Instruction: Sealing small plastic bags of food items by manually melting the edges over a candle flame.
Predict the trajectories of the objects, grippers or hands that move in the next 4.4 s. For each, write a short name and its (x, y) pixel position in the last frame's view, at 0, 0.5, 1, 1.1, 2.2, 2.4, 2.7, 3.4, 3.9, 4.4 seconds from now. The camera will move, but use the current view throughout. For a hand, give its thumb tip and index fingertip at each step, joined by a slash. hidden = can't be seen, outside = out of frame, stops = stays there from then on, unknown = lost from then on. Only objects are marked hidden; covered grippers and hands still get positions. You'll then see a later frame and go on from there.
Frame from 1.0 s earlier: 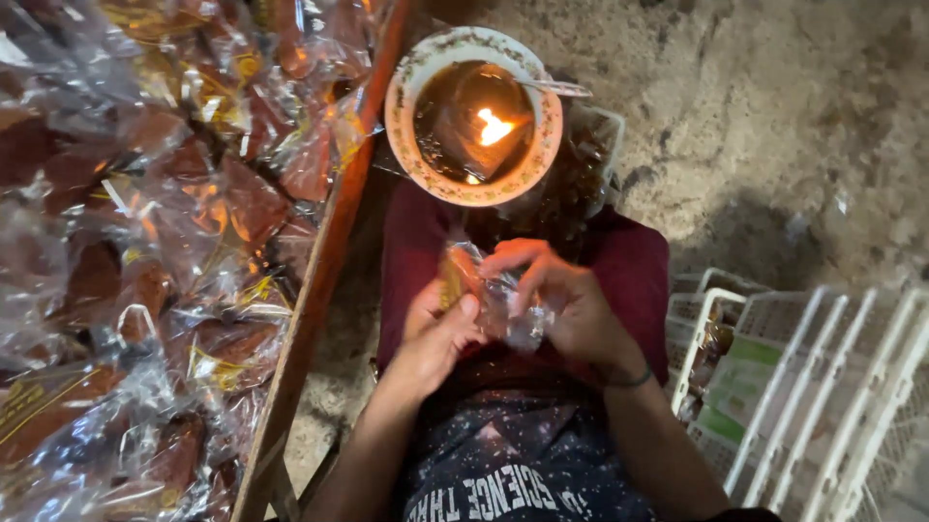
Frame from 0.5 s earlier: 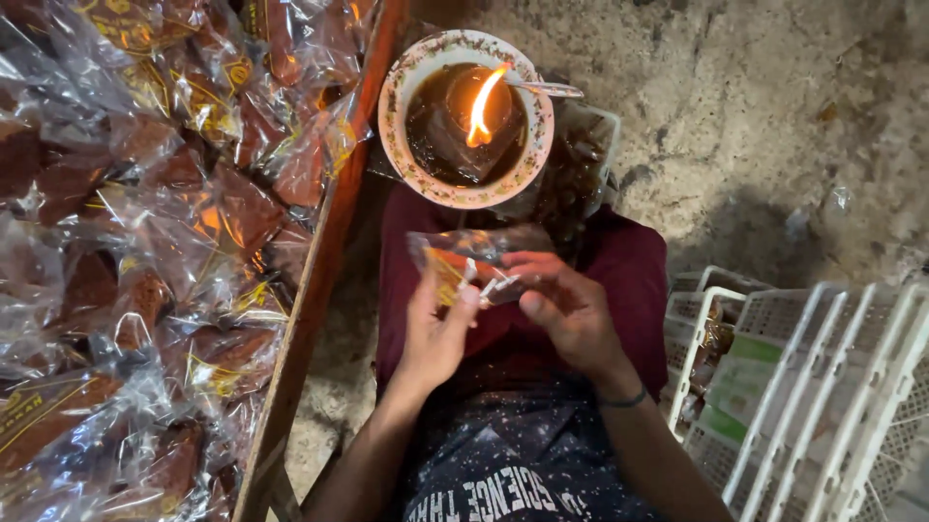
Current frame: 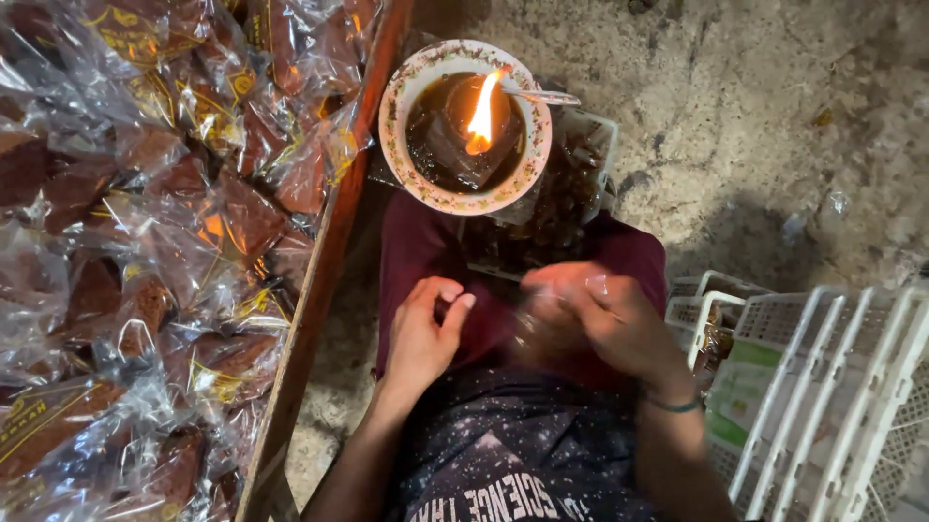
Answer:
clear plastic bag of brown cake with yellow label: (546, 316) (479, 284) (487, 282) (484, 279) (490, 318) (496, 274) (481, 216) (520, 277) hidden hidden
clear plastic bag of brown cake with yellow label: (315, 164) (315, 164) (315, 164) (315, 164) (315, 164) (315, 164) (315, 164) (315, 164) (324, 149) (282, 200)
left hand: (470, 298)/(458, 290) (443, 264)/(453, 259) (458, 250)/(452, 248) (456, 248)/(436, 233) (495, 259)/(488, 265) (407, 225)/(419, 240) (447, 271)/(464, 267) (504, 275)/(503, 271) (361, 174)/(298, 147) (321, 178)/(356, 205)
right hand: (560, 273)/(530, 273) (516, 318)/(513, 322) (527, 263)/(543, 265) (506, 282)/(514, 275) (484, 292)/(488, 314) (512, 246)/(512, 267) (492, 180)/(480, 192) (516, 273)/(522, 280) (524, 281)/(532, 252) (484, 312)/(487, 256)

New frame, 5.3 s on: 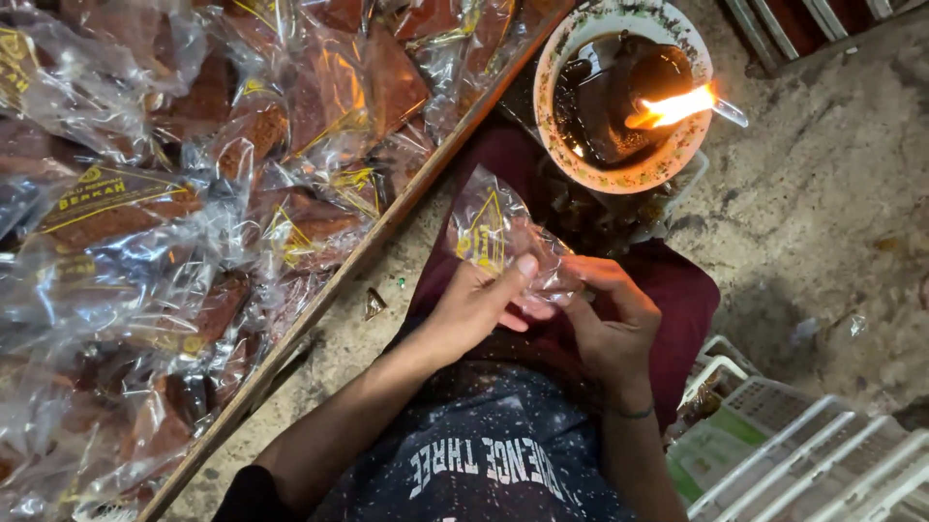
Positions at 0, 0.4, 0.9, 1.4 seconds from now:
clear plastic bag of brown cake with yellow label: (504, 244) (523, 251) (574, 332) (565, 280)
left hand: (540, 261)/(551, 287) (545, 296)/(558, 315) (563, 311)/(568, 296) (538, 273)/(540, 269)
right hand: (548, 292)/(566, 276) (584, 302)/(561, 274) (625, 323)/(573, 306) (596, 293)/(583, 254)

